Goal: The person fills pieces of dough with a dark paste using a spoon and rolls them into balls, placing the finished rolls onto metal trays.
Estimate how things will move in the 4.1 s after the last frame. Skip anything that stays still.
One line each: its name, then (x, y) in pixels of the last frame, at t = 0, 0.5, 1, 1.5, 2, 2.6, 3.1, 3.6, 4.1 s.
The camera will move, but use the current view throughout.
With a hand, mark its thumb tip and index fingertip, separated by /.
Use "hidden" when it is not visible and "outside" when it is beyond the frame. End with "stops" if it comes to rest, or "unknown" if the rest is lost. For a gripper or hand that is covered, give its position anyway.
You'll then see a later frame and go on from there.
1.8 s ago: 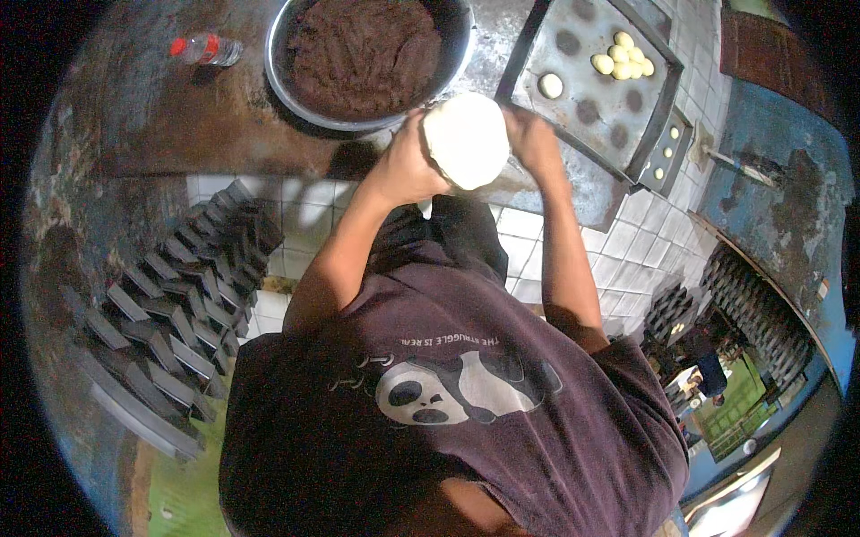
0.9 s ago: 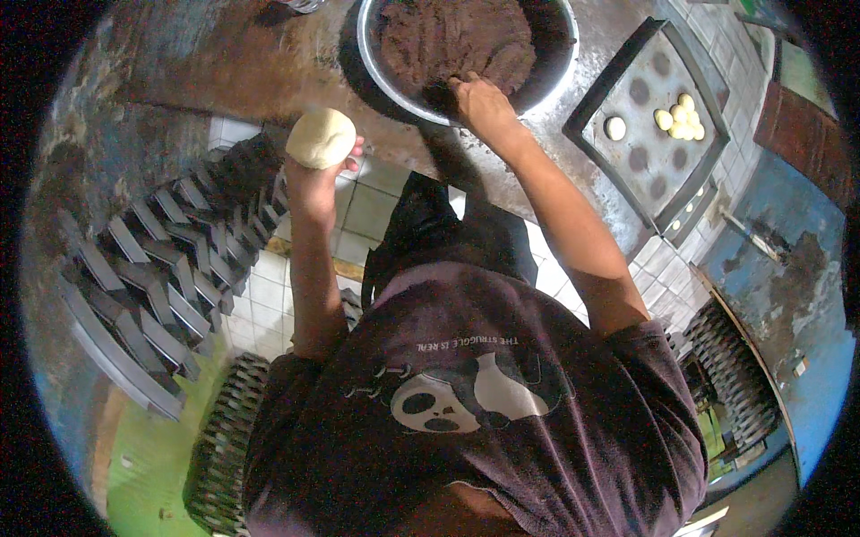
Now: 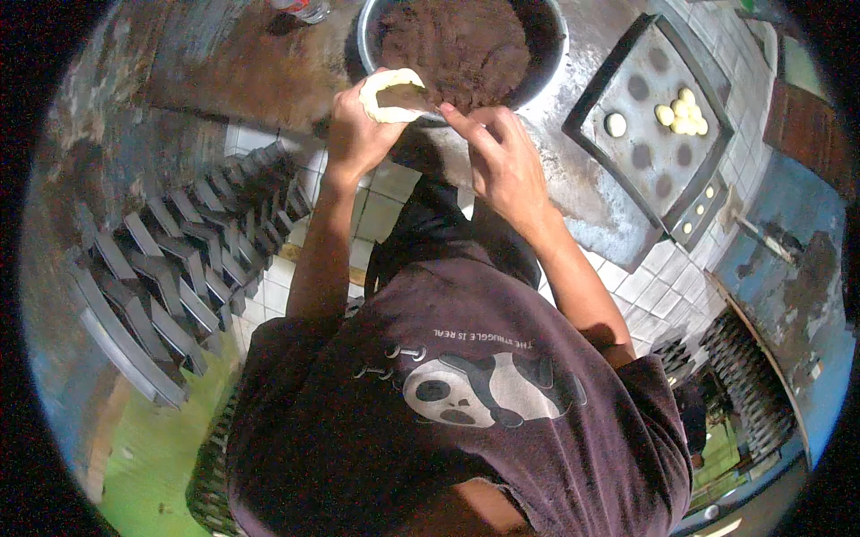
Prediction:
metal spoon: (427, 102) hidden hidden hidden hidden (559, 190) (559, 190) (559, 190) hidden
pale dough piece: (394, 95) (482, 136) (500, 148) (555, 123) (674, 179) (685, 160) (633, 86) stops
pale dough piece: (664, 114) (664, 114) (664, 114) (664, 114) (664, 114) (664, 114) (664, 114) (668, 114) (644, 121)
left hand: (416, 103)/(401, 77) (484, 167)/(492, 141) (497, 153)/(506, 127) (528, 119)/(523, 68) (702, 215)/(719, 164) (683, 176)/(692, 133) (591, 156)/(593, 99) (572, 195)/(559, 144) (638, 93)/(630, 106)
right hand: (478, 155)/(453, 118) (510, 190)/(530, 136) (523, 165)/(516, 118) (572, 119)/(558, 105) (639, 155)/(645, 129) (710, 199)/(713, 174) (623, 88)/(632, 71) (652, 113)/(653, 99) (640, 129)/(635, 118)

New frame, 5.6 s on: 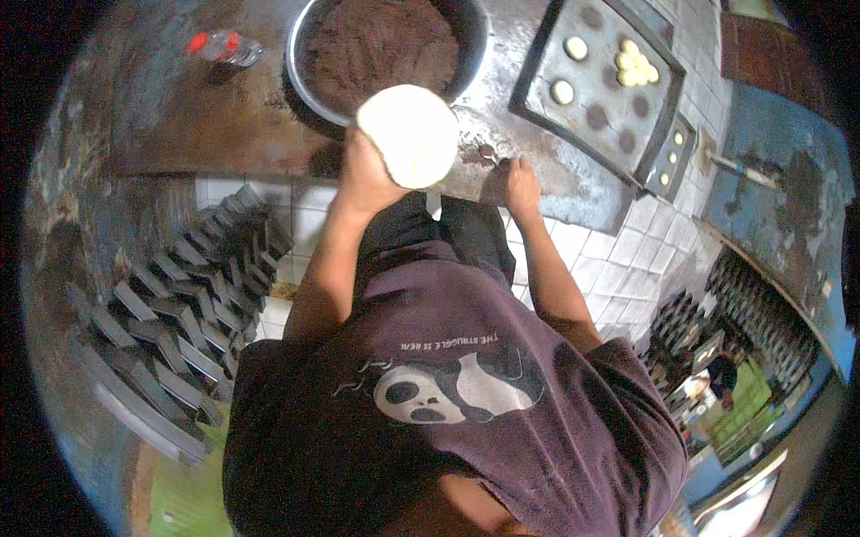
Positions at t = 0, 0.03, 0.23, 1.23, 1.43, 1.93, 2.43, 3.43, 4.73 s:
metal spoon: hidden hidden hidden hidden (405, 108) (374, 110) (351, 119) hidden (495, 171)
pale dough piece: (408, 136) (388, 134) (291, 142) (275, 162) (274, 160) (285, 151) (321, 124) (395, 120) (610, 105)
left hand: (428, 157)/(414, 118) (406, 153)/(390, 118) (314, 150)/(292, 127) (312, 162)/(298, 155) (313, 158)/(298, 153) (322, 151)/(306, 142) (356, 125)/(337, 104) (412, 127)/(410, 109) (559, 80)/(549, 54)
right hand: (506, 169)/(512, 162) (505, 172)/(509, 163) (496, 166)/(491, 154) (432, 102)/(434, 89) (420, 102)/(416, 93) (394, 109)/(378, 112) (405, 152)/(358, 120) (490, 162)/(499, 158) (586, 89)/(571, 75)

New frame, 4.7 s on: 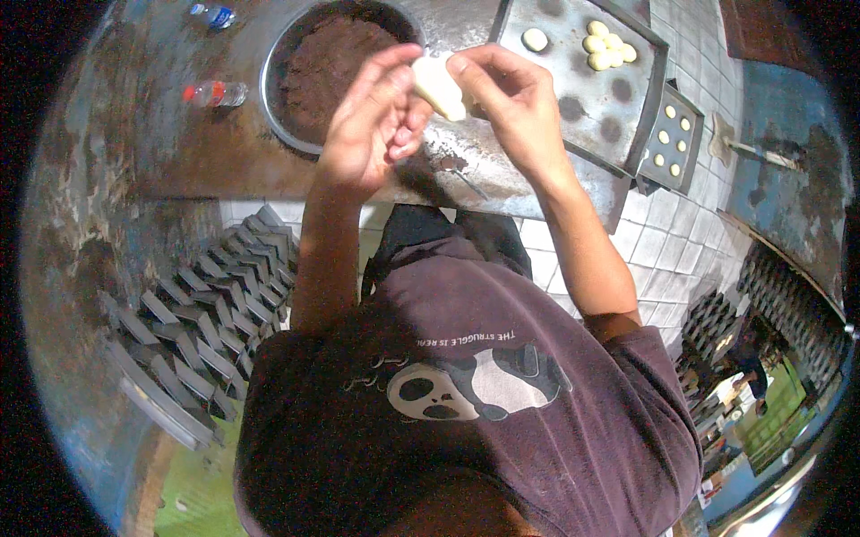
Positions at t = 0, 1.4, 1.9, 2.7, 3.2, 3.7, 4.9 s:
metal spoon: (466, 181) (466, 181) (466, 181) hidden hidden hidden (397, 114)
pale dough piece: (438, 86) (591, 110) (567, 107) stops
pale dough piece: (598, 60) (598, 60) (598, 60) (533, 101) (483, 87) (422, 135) (281, 184)
left hand: (413, 78)/(419, 55) (582, 125)/(585, 76) (472, 161)/(452, 114) (524, 61)/(538, 77) (465, 38)/(480, 49) (428, 144)/(419, 113) (291, 183)/(283, 169)
right hand: (452, 76)/(446, 68) (586, 115)/(588, 99) (560, 105)/(559, 82) (549, 104)/(547, 96) (494, 37)/(484, 53) (456, 103)/(468, 126) (402, 100)/(402, 101)

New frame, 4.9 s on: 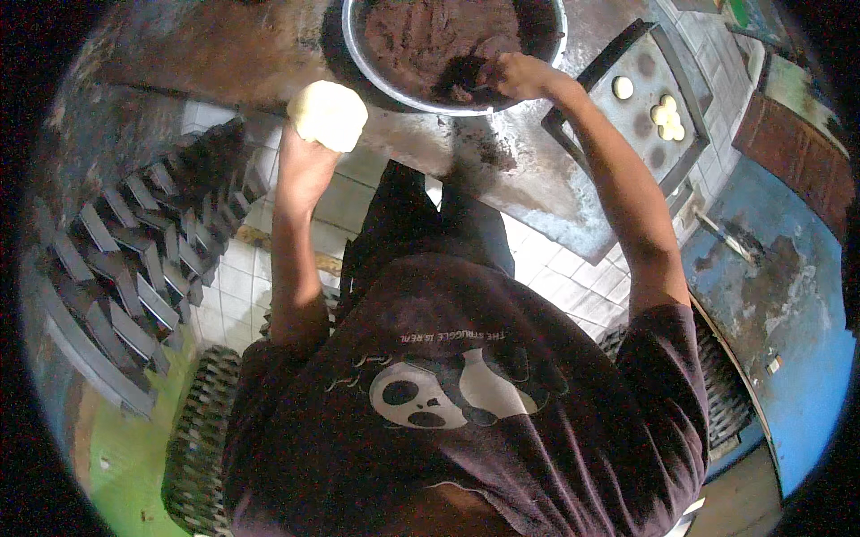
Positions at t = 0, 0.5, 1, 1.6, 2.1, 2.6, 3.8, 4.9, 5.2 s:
metal spoon: (477, 90) (431, 88) (521, 169) (519, 176) stops
pale dough piece: (328, 115) (400, 81) (473, 111) (625, 172) (666, 186) (704, 204) (635, 188) stops
pale dough piece: (677, 132) (677, 132) (677, 132) (677, 132) (677, 132) (677, 132) (677, 132) (671, 169) (664, 184)
left hand: (355, 123)/(345, 100) (433, 107)/(417, 70) (499, 134)/(487, 106) (631, 206)/(626, 166) (672, 173)/(670, 169) (721, 235)/(729, 210) (614, 191)/(640, 151) (598, 171)/(605, 146) (672, 153)/(659, 165)
right hand: (493, 80)/(487, 79) (484, 136)/(450, 92) (518, 169)/(530, 153) (641, 191)/(638, 164) (678, 193)/(680, 170) (692, 203)/(699, 182) (630, 191)/(642, 177) (672, 170)/(669, 165) (660, 192)/(657, 184)

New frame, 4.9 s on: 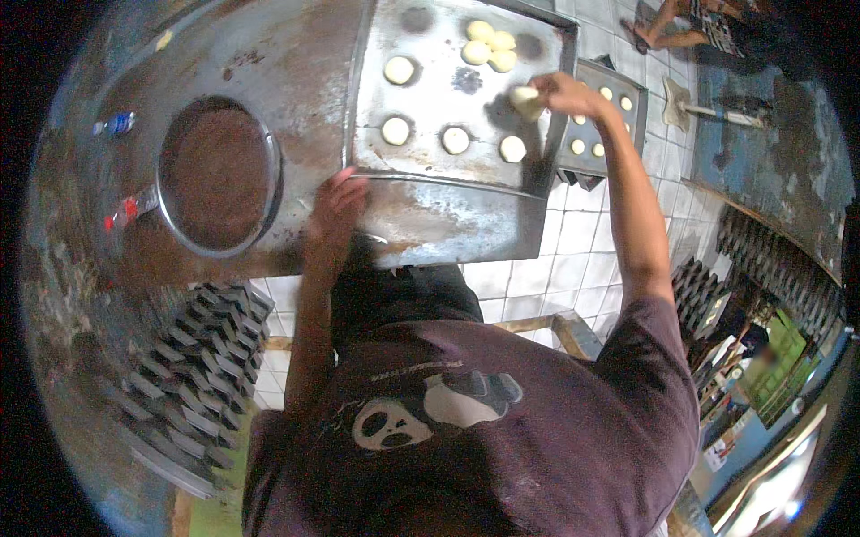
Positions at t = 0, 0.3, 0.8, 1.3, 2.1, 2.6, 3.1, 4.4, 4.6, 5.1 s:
metal spoon: (370, 236) (370, 236) (370, 236) (330, 210) (267, 167) (241, 223) (172, 280) (370, 239) stops
pale dough piece: (525, 101) (396, 175) (220, 258) (230, 271) (174, 296) (173, 289) (172, 282) (263, 272) (285, 251) (324, 243)
left hand: (368, 202)/(360, 172) (372, 133)/(402, 146) (190, 221)/(213, 219) (260, 284)/(231, 248) (190, 290)/(170, 289) (189, 286)/(176, 282) (191, 277)/(180, 264) (286, 262)/(298, 230) (294, 242)/(311, 218) (335, 227)/(341, 195)
right hand: (526, 101)/(529, 96) (397, 189)/(407, 173) (207, 194)/(221, 200) (350, 217)/(364, 214) (275, 174)/(275, 171) (242, 216)/(246, 214) (207, 275)/(175, 282) (277, 271)/(276, 233) (302, 283)/(270, 209) (339, 242)/(330, 203)

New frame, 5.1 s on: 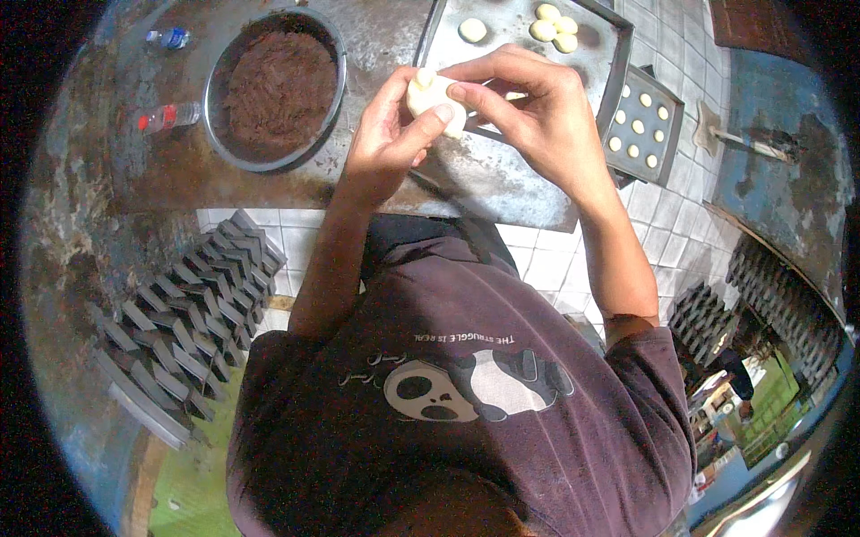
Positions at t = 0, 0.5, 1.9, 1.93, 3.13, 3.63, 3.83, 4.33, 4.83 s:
metal spoon: (427, 179) (427, 179) (427, 179) (427, 179) (427, 179) (427, 179) (427, 179) (427, 179) (409, 161)
pale dough piece: (437, 102) (456, 89) (595, 76) (587, 77) (579, 79) stops
pale dough piece: (566, 42) (566, 42) (566, 42) (566, 42) (562, 48) (446, 64) (391, 64) (290, 133) (229, 169)
left hand: (437, 106)/(442, 85) (436, 76)/(445, 60) (563, 104)/(568, 35) (555, 109)/(560, 41) (418, 160)/(402, 121) (410, 24)/(448, 47) (346, 21)/(396, 38) (316, 97)/(325, 74) (240, 173)/(225, 157)
right hand: (454, 103)/(450, 71) (466, 87)/(458, 60) (591, 77)/(598, 67) (585, 78)/(593, 67) (565, 56)/(562, 44) (443, 75)/(452, 66) (399, 28)/(404, 41) (236, 95)/(259, 106) (418, 174)/(413, 164)

